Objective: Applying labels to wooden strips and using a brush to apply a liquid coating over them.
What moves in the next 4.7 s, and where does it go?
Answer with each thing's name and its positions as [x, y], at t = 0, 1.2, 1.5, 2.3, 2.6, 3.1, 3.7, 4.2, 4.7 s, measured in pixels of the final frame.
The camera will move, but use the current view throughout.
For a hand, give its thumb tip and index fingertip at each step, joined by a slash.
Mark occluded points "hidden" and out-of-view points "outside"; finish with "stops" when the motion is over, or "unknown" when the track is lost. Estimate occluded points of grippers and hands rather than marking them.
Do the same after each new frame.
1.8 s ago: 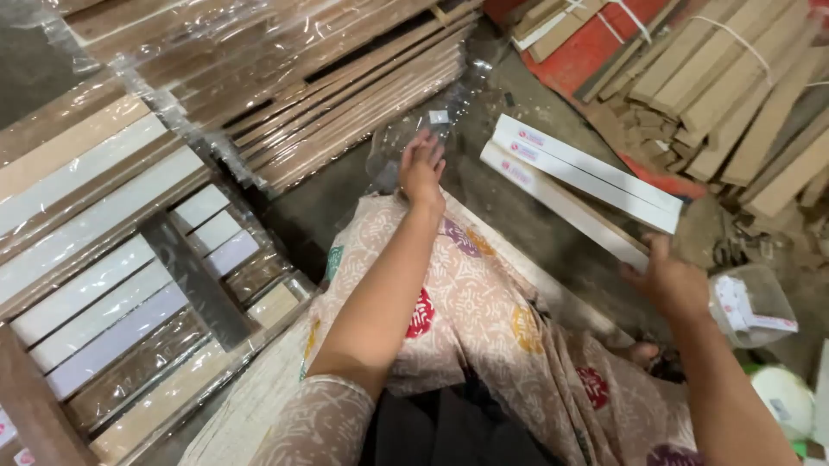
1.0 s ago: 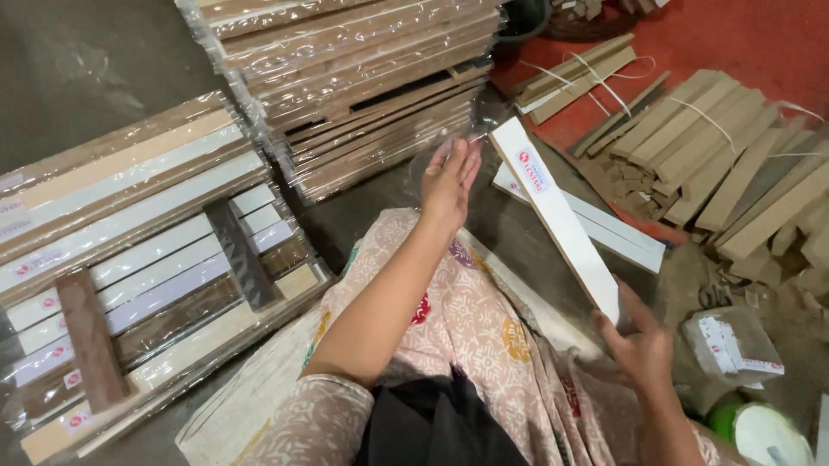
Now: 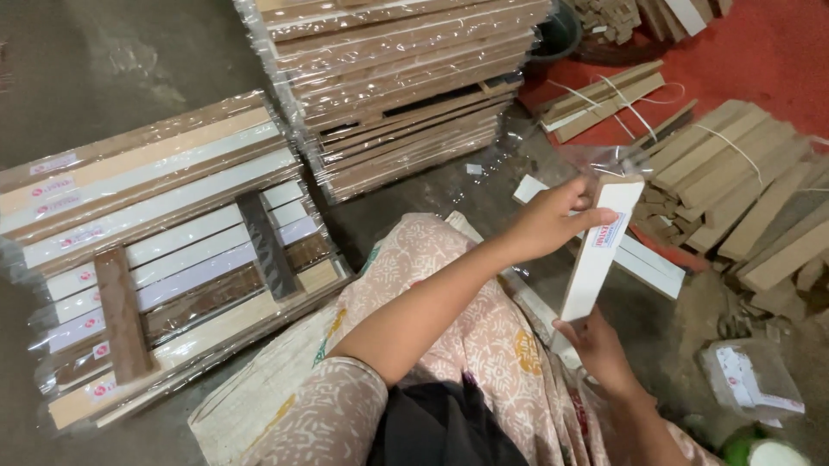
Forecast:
white labelled wooden strip: [597, 252] [696, 317] [678, 303] [455, 214] [377, 283] [188, 234] [150, 217] [167, 186] [167, 186]
white labelled wooden strip: [622, 256] [622, 256] [622, 256] [622, 256] [622, 256] [622, 256] [622, 256] [622, 256] [597, 239]
clear plastic sleeve: [602, 168] outside [759, 278] [455, 214] [377, 283] [188, 234] [150, 217] [167, 186] [167, 186]
left hand: [606, 220]/[594, 206] [654, 339]/[666, 314] [623, 334]/[620, 303] [479, 289]/[490, 278] [391, 304]/[410, 283] [205, 238]/[213, 223] [155, 222]/[173, 198] [321, 219]/[334, 190] [417, 216]/[401, 208]
right hand: [559, 327]/[574, 314] outside/[827, 244] [761, 266]/[751, 244] [533, 298]/[551, 264] [490, 323]/[483, 286] [553, 279]/[553, 270] [587, 271]/[589, 268] [622, 275]/[641, 264] [608, 268]/[633, 258]

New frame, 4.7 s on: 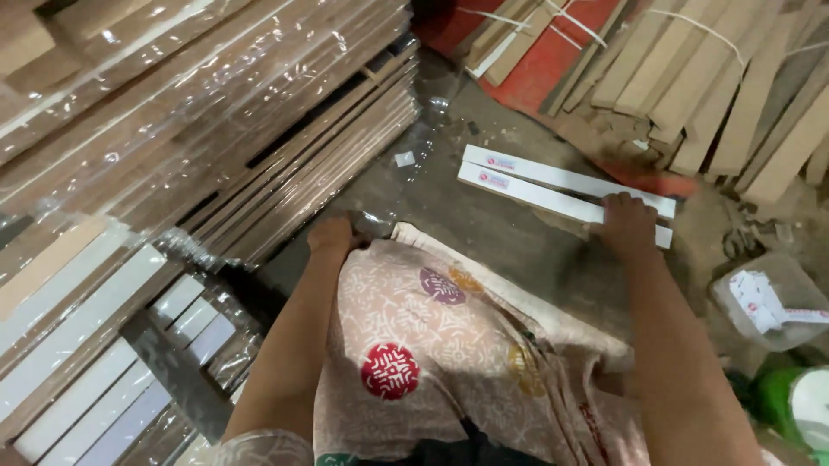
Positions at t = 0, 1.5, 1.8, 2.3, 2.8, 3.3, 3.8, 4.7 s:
white labelled wooden strip: [565, 205] [545, 206] [567, 205] [552, 221] [557, 218] [565, 265] [549, 261] [727, 378]
clear plastic sleeve: [369, 220] [413, 136] [401, 119] [420, 128] [416, 128] [432, 137] [436, 158] outside
left hand: [366, 240]/[346, 234] [405, 119]/[426, 111] [380, 127]/[363, 116] [409, 123]/[415, 95] [411, 126]/[404, 96] [457, 161]/[462, 132] [498, 210]/[466, 126] [649, 323]/[656, 286]
right hand: [586, 224]/[610, 203] [582, 287]/[596, 243] [587, 284]/[609, 242] [581, 290]/[604, 248] [585, 297]/[611, 258] [594, 306]/[619, 265] [582, 297]/[604, 257] outside

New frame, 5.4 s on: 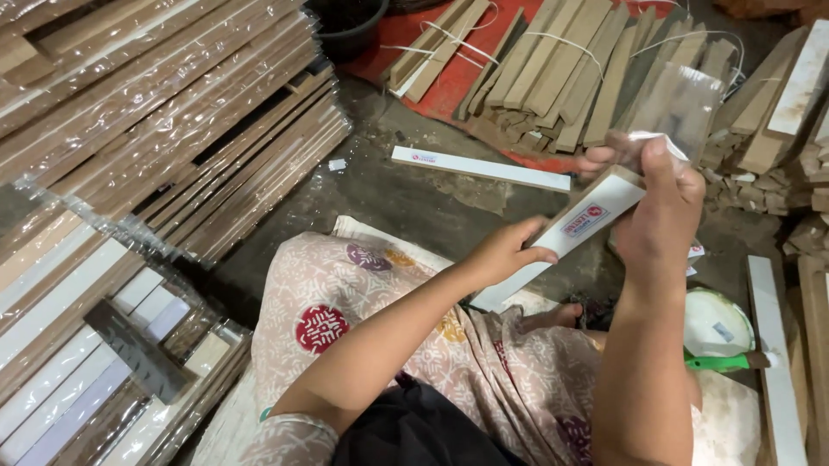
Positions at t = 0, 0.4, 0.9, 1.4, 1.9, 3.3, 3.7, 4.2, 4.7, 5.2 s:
white labelled wooden strip: [560, 239] [555, 239] [542, 231] [332, 220] [265, 362] [7, 328] stops
white labelled wooden strip: [481, 170] [481, 170] [481, 170] [481, 170] [481, 170] [481, 170] [481, 170] [494, 189] [454, 191] [433, 200]
clear plastic sleeve: [671, 119] [660, 152] [547, 225] [332, 220] [265, 362] [7, 328] stops
clear plastic sleeve: hidden hidden hidden hidden hidden [283, 195] [283, 195] [279, 229] [314, 149] [324, 122]
left hand: [550, 259]/[553, 234] [531, 274]/[533, 253] [521, 271]/[512, 253] [351, 229]/[350, 225] [244, 389]/[253, 361] [256, 275]/[251, 263] [270, 272]/[259, 267] [248, 220]/[258, 237] [308, 153]/[315, 141] [321, 142]/[327, 129]
right hand: [658, 141]/[621, 137] [654, 146]/[615, 140] [584, 161]/[569, 152] [434, 266]/[435, 231] [389, 332]/[359, 305] [504, 218]/[514, 210] [518, 189]/[522, 167] [536, 221]/[549, 206] [522, 266]/[527, 224] [500, 273]/[510, 229]

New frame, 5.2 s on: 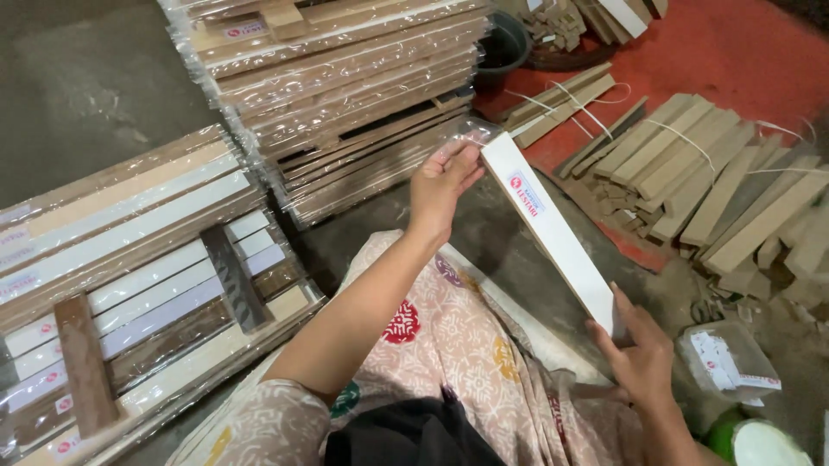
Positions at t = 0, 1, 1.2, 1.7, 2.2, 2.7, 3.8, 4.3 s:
white labelled wooden strip: [553, 236] [545, 270] [569, 284] [628, 306] [637, 315] [641, 309] [165, 293] [166, 283]
clear plastic sleeve: [469, 137] [541, 176] [578, 199] [771, 219] [809, 183] [660, 295] [164, 294] [166, 283]
left hand: [470, 154]/[474, 144] [555, 209]/[545, 198] [593, 237]/[579, 219] [586, 338]/[593, 316] [641, 327]/[642, 295] [596, 351]/[583, 333] [187, 284]/[189, 286] [197, 271]/[202, 269]
right hand: [593, 328]/[616, 288] [534, 313]/[548, 299] [619, 274]/[609, 240] [784, 206]/[744, 205] [794, 224]/[752, 221] [700, 274]/[672, 261] [604, 276]/[604, 279] [588, 304]/[584, 311]

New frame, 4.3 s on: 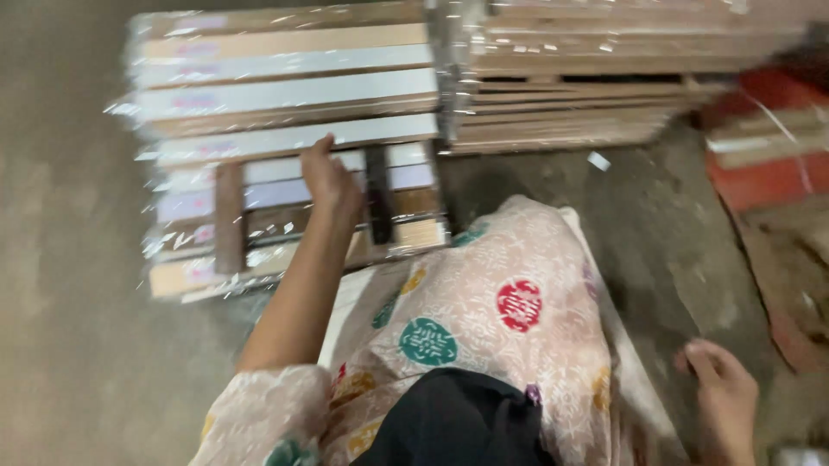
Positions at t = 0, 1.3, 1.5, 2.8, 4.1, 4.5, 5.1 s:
plain white wooden strip: hidden [784, 81] [815, 108] [785, 197] [696, 280] [721, 292] [754, 331]
left hand: [330, 139]/[330, 138] [656, 202]/[668, 190] [667, 198]/[672, 189] [679, 187]/[686, 178] [633, 187]/[649, 175] [647, 210]/[657, 209] [628, 289]/[627, 261]
right hand: [697, 351]/[685, 355] [740, 116]/[746, 119] [750, 141]/[754, 149] [748, 270]/[751, 265] [622, 247]/[659, 228] outside outside

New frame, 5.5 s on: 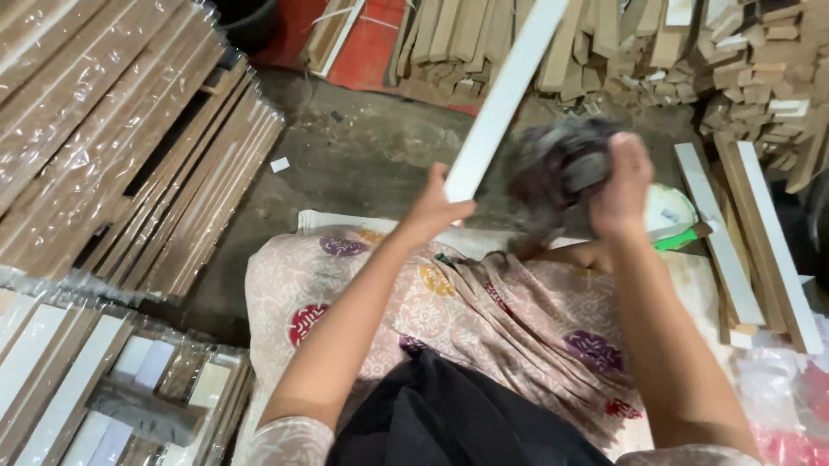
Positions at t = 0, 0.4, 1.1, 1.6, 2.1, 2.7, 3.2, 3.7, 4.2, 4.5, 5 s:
plain white wooden strip: [508, 93] [517, 129] [481, 217] [550, 118] [454, 119] [340, 142] [388, 193] [399, 186] [403, 174] stops
dark cloth rag: [560, 171] [492, 199] [556, 181] [491, 175] [493, 226] [538, 210] [512, 193] [560, 239] [560, 239] [560, 239] hidden
left hand: [475, 204]/[452, 170] [474, 241]/[470, 193] [408, 346]/[415, 285] [495, 249]/[477, 206] [463, 121]/[502, 97] [331, 163]/[329, 131] [408, 205]/[404, 189] [395, 202]/[391, 182] [411, 206]/[399, 173] [363, 171]/[361, 180] [363, 163]/[375, 130]
right hand: [620, 143]/[610, 147] [486, 159]/[509, 115] [625, 122]/[611, 125] [520, 141]/[510, 159] [467, 181]/[488, 170] [543, 139]/[560, 171] [479, 178]/[479, 170] [603, 200]/[639, 212] [545, 189]/[555, 193] [427, 104]/[424, 99] [281, 28]/[294, 25]

